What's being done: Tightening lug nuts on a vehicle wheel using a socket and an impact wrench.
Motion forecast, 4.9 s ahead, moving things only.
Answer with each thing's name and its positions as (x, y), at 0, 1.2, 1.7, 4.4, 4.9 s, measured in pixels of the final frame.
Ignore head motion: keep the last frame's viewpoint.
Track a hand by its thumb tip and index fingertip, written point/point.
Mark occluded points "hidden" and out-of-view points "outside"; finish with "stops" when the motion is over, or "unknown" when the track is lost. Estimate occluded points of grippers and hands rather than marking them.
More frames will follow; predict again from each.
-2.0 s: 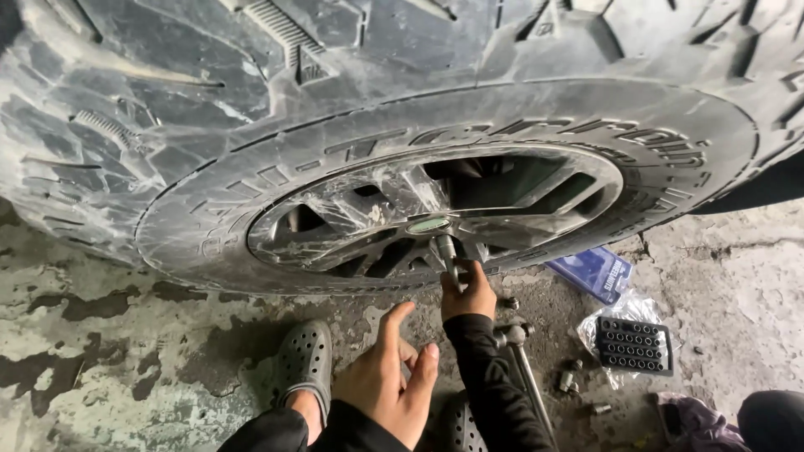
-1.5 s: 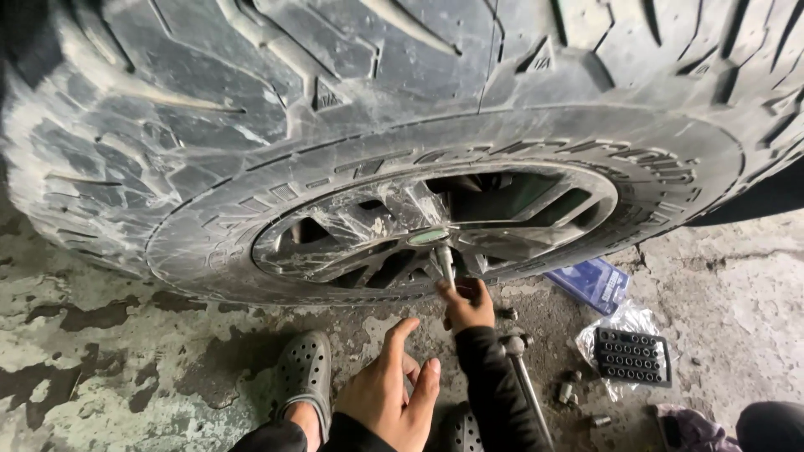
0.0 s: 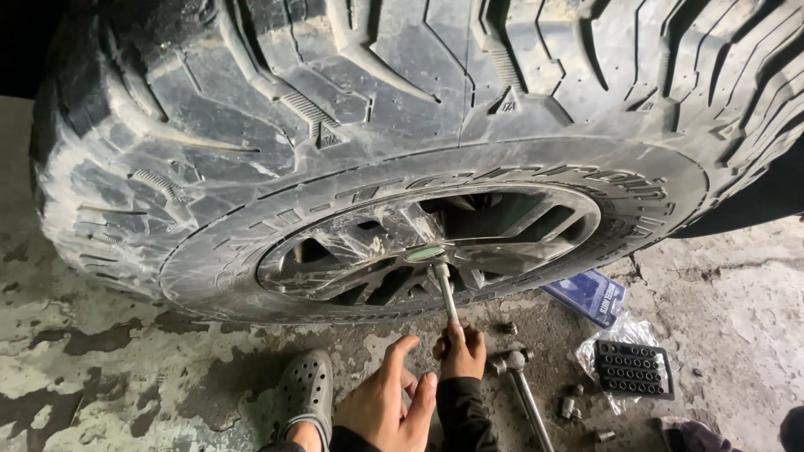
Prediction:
chrome socket with extension bar: (447, 296) (442, 297) (444, 295) (426, 309) (430, 311)
left hand: (429, 379)/(411, 337) (427, 379)/(412, 339) (426, 381)/(414, 343) (430, 323)/(435, 325) (433, 322)/(439, 325)
right hand: (459, 323)/(457, 325) (464, 319)/(437, 333) (452, 314)/(446, 322) (492, 445)/(484, 438) (483, 435)/(482, 424)

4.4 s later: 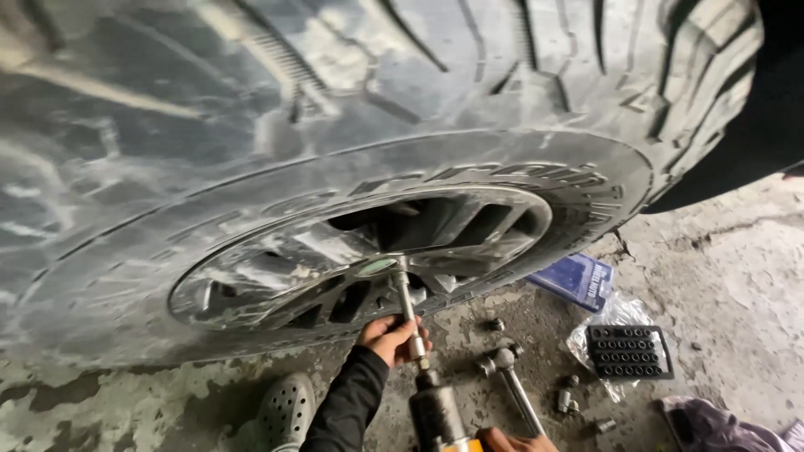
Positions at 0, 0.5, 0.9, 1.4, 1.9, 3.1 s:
yellow impact wrench: (440, 424) (436, 425) (429, 427) stops
right hand: (490, 441)/(482, 434) (476, 432)/(475, 421) (464, 429)/(462, 416) (464, 429)/(460, 412) (456, 451)/(446, 407) (461, 427)/(464, 418)

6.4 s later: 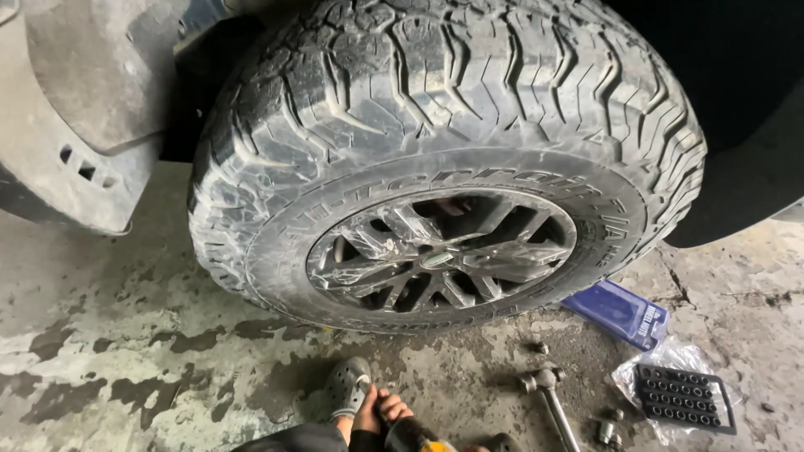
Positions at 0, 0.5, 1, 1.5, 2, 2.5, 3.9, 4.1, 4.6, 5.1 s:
chrome socket with extension bar: hidden (415, 301) (431, 266) stops
left hand: (371, 383)/(382, 394) (416, 307)/(426, 325) (434, 261)/(441, 277) (440, 275)/(450, 286) (448, 294)/(445, 307) stops

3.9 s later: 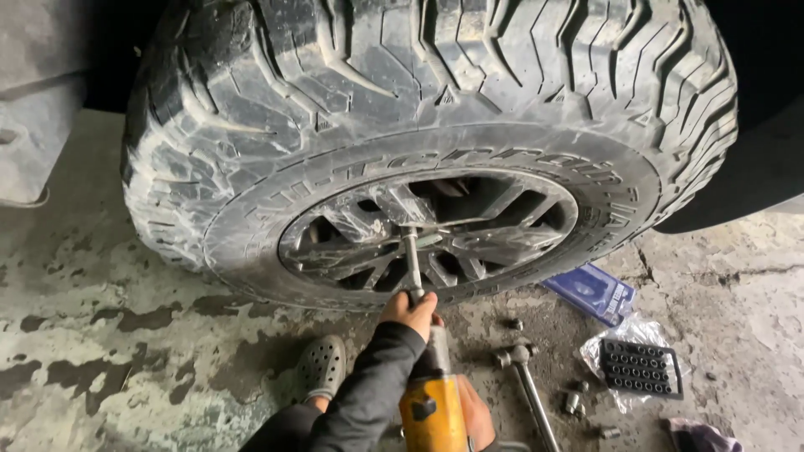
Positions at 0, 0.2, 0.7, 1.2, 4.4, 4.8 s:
chrome socket with extension bar: (413, 265) (413, 263) (411, 265) (410, 263) (385, 309) (406, 274)
yellow impact wrench: (433, 399) (437, 394) (431, 401) (427, 398) (421, 431) (438, 415)
left hand: (433, 292)/(428, 301) (432, 292)/(426, 302) (431, 294)/(426, 303) (430, 292)/(425, 301) (405, 348)/(412, 367) (422, 289)/(425, 306)
right hand: (431, 401)/(431, 380) (425, 407)/(429, 384) (425, 409)/(425, 385) (430, 406)/(428, 385) (463, 446)/(451, 422) (465, 425)/(465, 408)

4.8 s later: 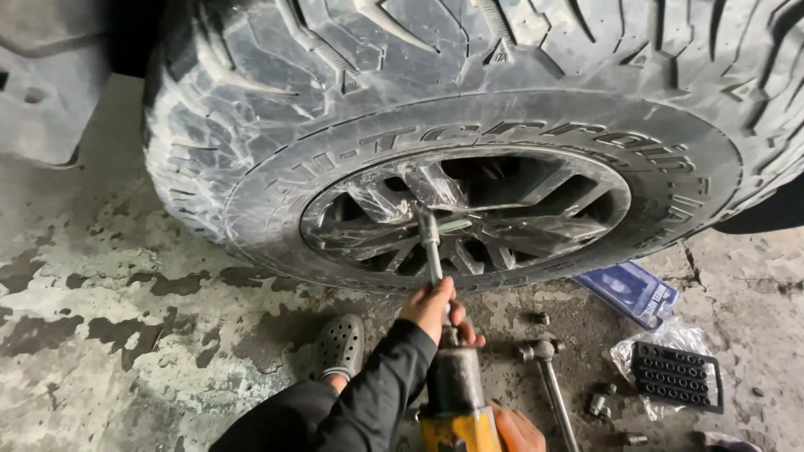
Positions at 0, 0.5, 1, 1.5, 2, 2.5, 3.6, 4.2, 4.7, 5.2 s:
chrome socket with extension bar: (433, 260) (448, 254) (444, 260) (440, 259) (445, 264) (452, 229) (433, 263) stops
yellow impact wrench: (457, 409) (457, 406) (456, 403) (455, 398) (462, 390) (464, 364) (451, 384) stops
left hand: (450, 277)/(452, 296) (447, 248)/(454, 273) (446, 296)/(452, 284) (450, 338)/(457, 329) (453, 337)/(458, 331) (458, 328)/(461, 324) (458, 337)/(454, 331) (461, 339)/(455, 332) (462, 342)/(457, 337) (456, 344)/(459, 337)

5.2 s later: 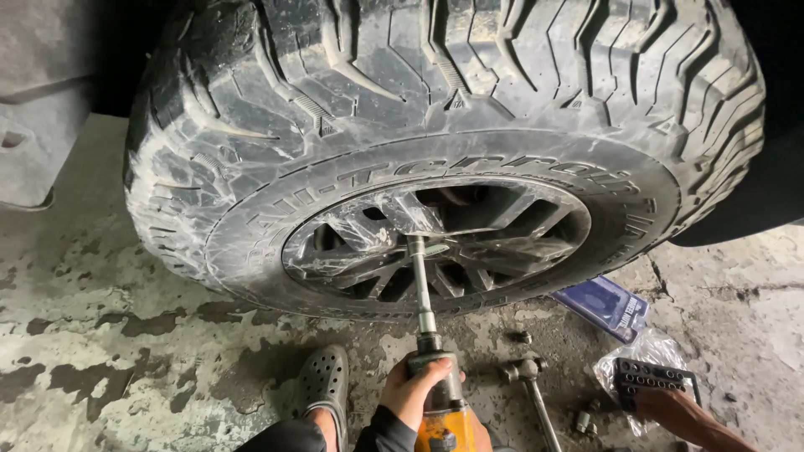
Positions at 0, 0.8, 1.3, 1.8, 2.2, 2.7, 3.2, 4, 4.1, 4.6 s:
chrome socket with extension bar: (421, 284) (419, 291) (420, 290) (425, 296) (410, 333) (400, 356) (451, 277) (448, 271) (447, 272) (438, 273)
yellow impact wrench: (443, 407) (428, 416) (425, 415) (429, 423) hidden hidden hidden hidden hidden hidden
left hand: (444, 362)/(447, 356) (414, 255)/(429, 266) (411, 249)/(433, 263) (425, 246)/(431, 264) (409, 280)/(421, 308) (400, 321)/(406, 330) (428, 271)/(429, 272) (429, 266)/(439, 270) (428, 266)/(438, 271) (430, 263)/(419, 266)

